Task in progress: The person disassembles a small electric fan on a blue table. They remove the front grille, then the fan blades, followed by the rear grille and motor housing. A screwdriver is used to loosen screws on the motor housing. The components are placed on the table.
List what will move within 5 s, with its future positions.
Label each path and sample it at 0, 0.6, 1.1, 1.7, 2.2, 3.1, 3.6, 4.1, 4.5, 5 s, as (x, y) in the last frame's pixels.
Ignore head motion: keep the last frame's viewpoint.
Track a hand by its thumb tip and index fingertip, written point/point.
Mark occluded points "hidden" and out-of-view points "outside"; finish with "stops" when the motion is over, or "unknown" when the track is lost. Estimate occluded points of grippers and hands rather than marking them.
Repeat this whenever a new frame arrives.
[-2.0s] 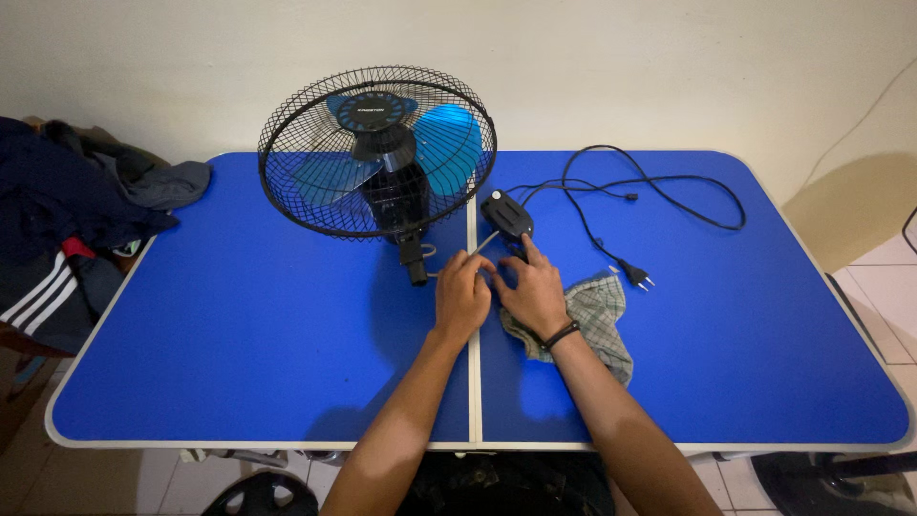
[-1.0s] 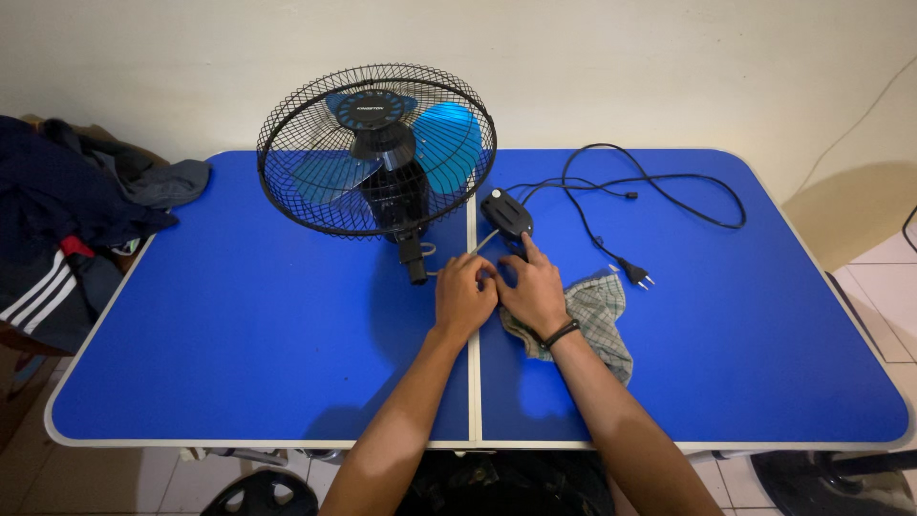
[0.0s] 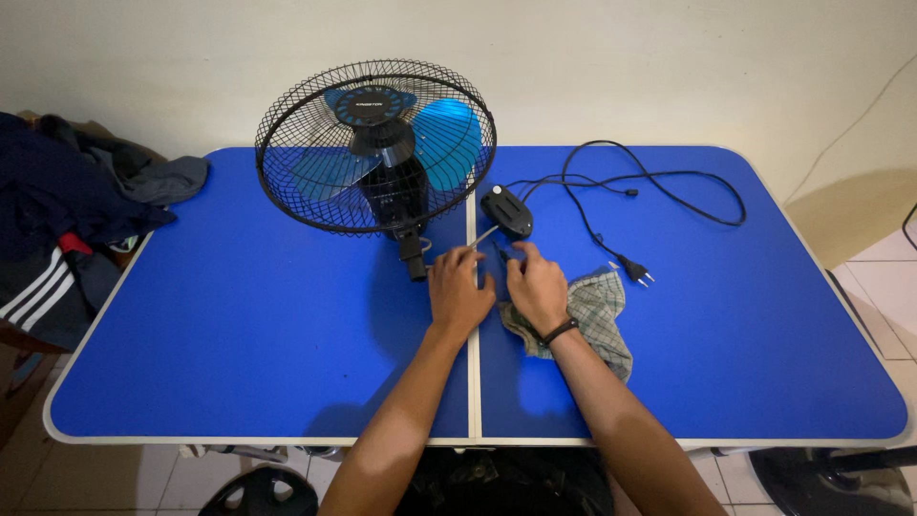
round black wire front grille: (372, 119) (372, 119) (372, 119) (368, 116) (393, 114) (390, 120) (389, 122) (390, 119) (387, 120) (395, 120)
left hand: (487, 276)/(482, 258) (505, 271)/(507, 260) (390, 233)/(394, 226) (369, 160)/(356, 145) (445, 154)/(389, 95) (477, 201)/(426, 110) (476, 198)/(426, 112) (474, 200)/(426, 110) (472, 201)/(425, 111) (341, 124)/(281, 95)
right hand: (513, 258)/(515, 244) (502, 267)/(509, 257) (435, 229)/(440, 214) (407, 219)/(411, 181) (381, 277)/(366, 248) (498, 188)/(499, 155) (499, 185)/(496, 154) (512, 188)/(502, 169) (519, 180)/(522, 159) (457, 194)/(469, 150)

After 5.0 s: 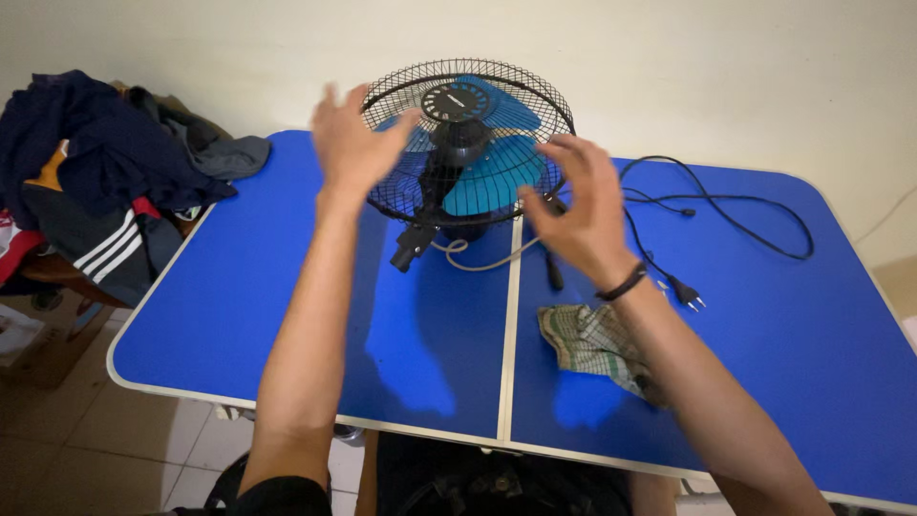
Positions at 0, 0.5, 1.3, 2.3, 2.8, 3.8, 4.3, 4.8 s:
black electric fan with blue blades: (457, 156) (456, 169) (458, 178) (464, 174) (464, 173) (460, 175) (461, 177) (477, 173)
round black wire front grille: (460, 119) (457, 133) (458, 142) (464, 139) (464, 139) (462, 139) (469, 142) (485, 136)
left hand: (419, 117)/(366, 86) (404, 210)/(349, 164) (356, 233)/(336, 191) (376, 227)/(371, 221) (376, 235)/(365, 234) (374, 230)/(376, 234) (321, 200)/(330, 200) (318, 189)/(344, 191)
right hand: (525, 193)/(543, 151) (440, 213)/(454, 160) (433, 262)/(410, 187) (433, 263)/(412, 188) (438, 267)/(414, 195) (452, 262)/(423, 189) (539, 255)/(501, 185) (637, 172)/(650, 157)

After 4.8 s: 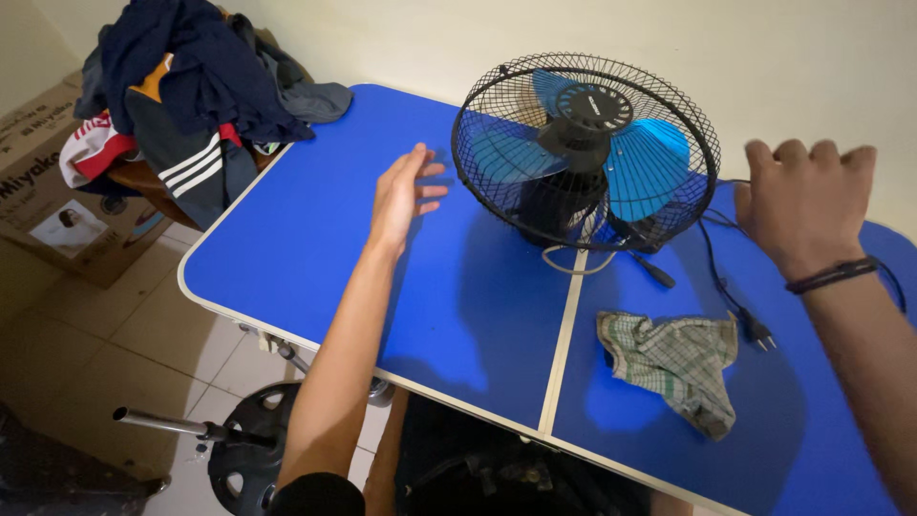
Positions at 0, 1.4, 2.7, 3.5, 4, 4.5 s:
black electric fan with blue blades: (576, 159) (580, 150) (591, 157) (589, 158) (592, 161) (595, 144)
round black wire front grille: (590, 123) (593, 117) (597, 122) (595, 123) (593, 122) (600, 100)
left hand: (418, 147)/(436, 154) (469, 184)/(468, 150) (604, 246)/(584, 141) (619, 246)/(606, 150) (609, 244)/(602, 149) (590, 219)/(585, 136)
right hand: (750, 187)/(769, 174) (475, 197)/(456, 154) (676, 243)/(696, 177) (676, 235)/(689, 170) (665, 236)/(669, 192) (670, 239)/(676, 208)

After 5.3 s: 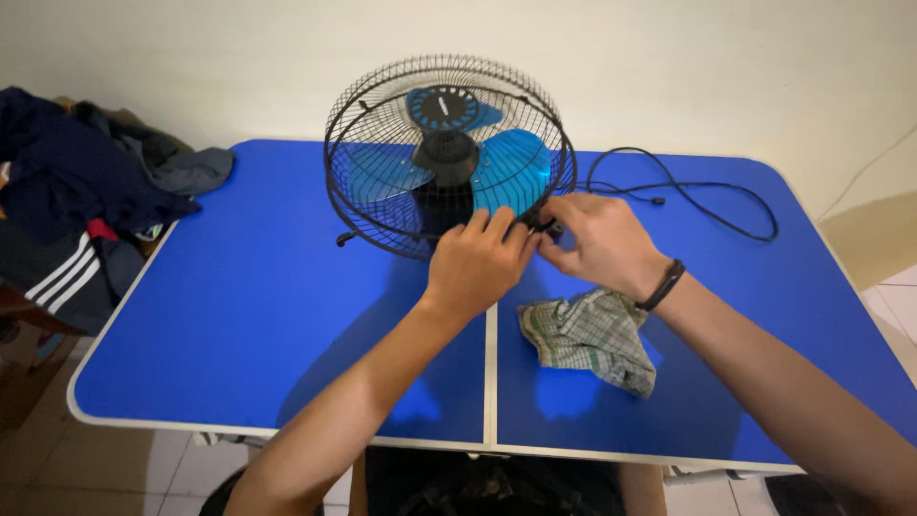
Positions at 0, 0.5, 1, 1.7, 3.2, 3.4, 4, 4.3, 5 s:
round black wire front grille: (444, 120) (444, 115) (442, 112) (408, 105) (374, 90) (323, 104) (229, 159) (248, 189) (251, 175)
left hand: (537, 239)/(512, 242) (536, 241)/(508, 248) (530, 243)/(499, 250) (531, 242)/(501, 250) (329, 60)/(330, 64) (215, 62)/(219, 64) (154, 214)/(160, 226) (168, 215)/(193, 246) (171, 225)/(143, 236)
right hand: (544, 241)/(547, 218) (553, 238)/(542, 221) (553, 235)/(540, 200) (562, 235)/(556, 182) (361, 192)/(372, 163) (330, 201)/(344, 168) (198, 283)/(194, 249) (223, 275)/(224, 250) (257, 260)/(255, 231)

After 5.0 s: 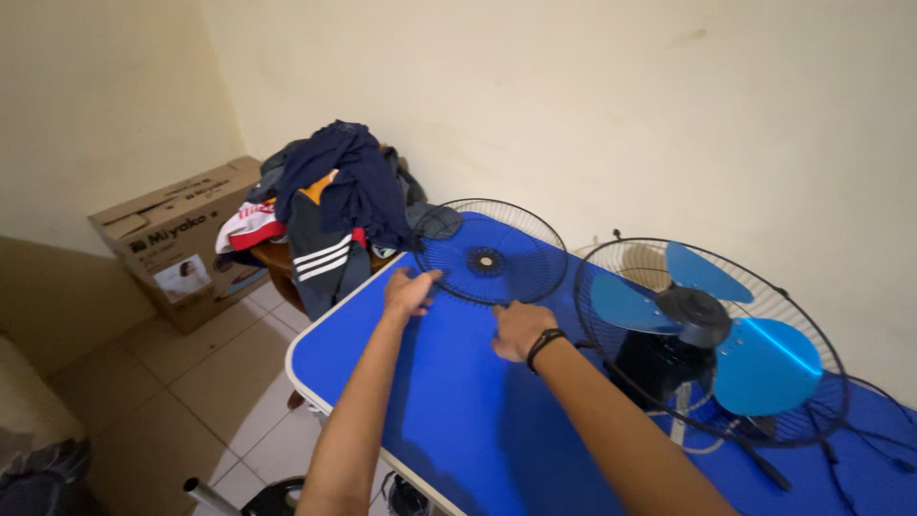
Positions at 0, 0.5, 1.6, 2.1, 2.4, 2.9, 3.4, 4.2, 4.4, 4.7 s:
black electric fan with blue blades: (686, 331) (686, 331) (698, 341) (697, 343) (699, 341) (705, 343) (706, 339) (706, 343) (707, 341) (708, 336)
left hand: (436, 275)/(407, 272) (559, 247)/(544, 235) (683, 348)/(703, 303) (682, 343)/(696, 297) (685, 343)/(691, 286) (695, 344)/(697, 296) (696, 341)/(694, 296) (683, 349)/(677, 320) (688, 350)/(682, 313) (685, 336)/(684, 312)
right hand: (497, 340)/(502, 314) (594, 241)/(603, 232) (709, 316)/(712, 306) (700, 309)/(731, 317) (702, 302)/(727, 297) (704, 311)/(732, 313) (713, 309)/(722, 304) (713, 307)/(743, 318) (723, 298)/(746, 311) (750, 290)/(754, 311)

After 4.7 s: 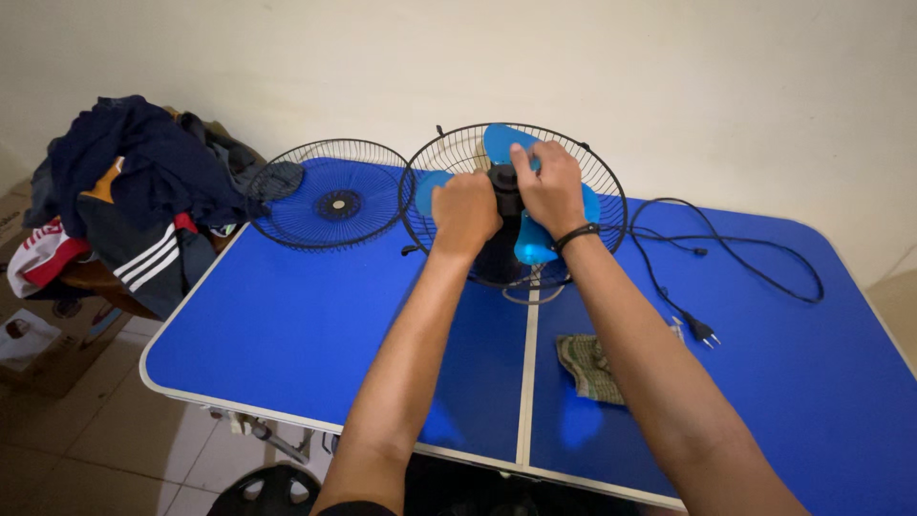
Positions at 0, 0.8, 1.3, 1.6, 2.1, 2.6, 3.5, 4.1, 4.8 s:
black blade cap nut: (506, 176) (505, 176) (508, 175) (507, 174) (511, 173) (503, 178) (373, 152) (296, 196) (321, 187)
left hand: (489, 210)/(482, 189) (490, 215)/(481, 190) (490, 214)/(481, 188) (489, 213)/(481, 188) (506, 220)/(486, 153) (514, 195)/(502, 175) (388, 158)/(380, 143) (305, 213)/(282, 188) (322, 196)/(311, 191)
right hand: (515, 148)/(529, 167) (516, 150)/(528, 157) (501, 168)/(521, 170) (505, 162)/(524, 163) (513, 157)/(522, 160) (505, 164)/(514, 174) (351, 158)/(357, 140) (318, 195)/(332, 183) (325, 173)/(337, 163)

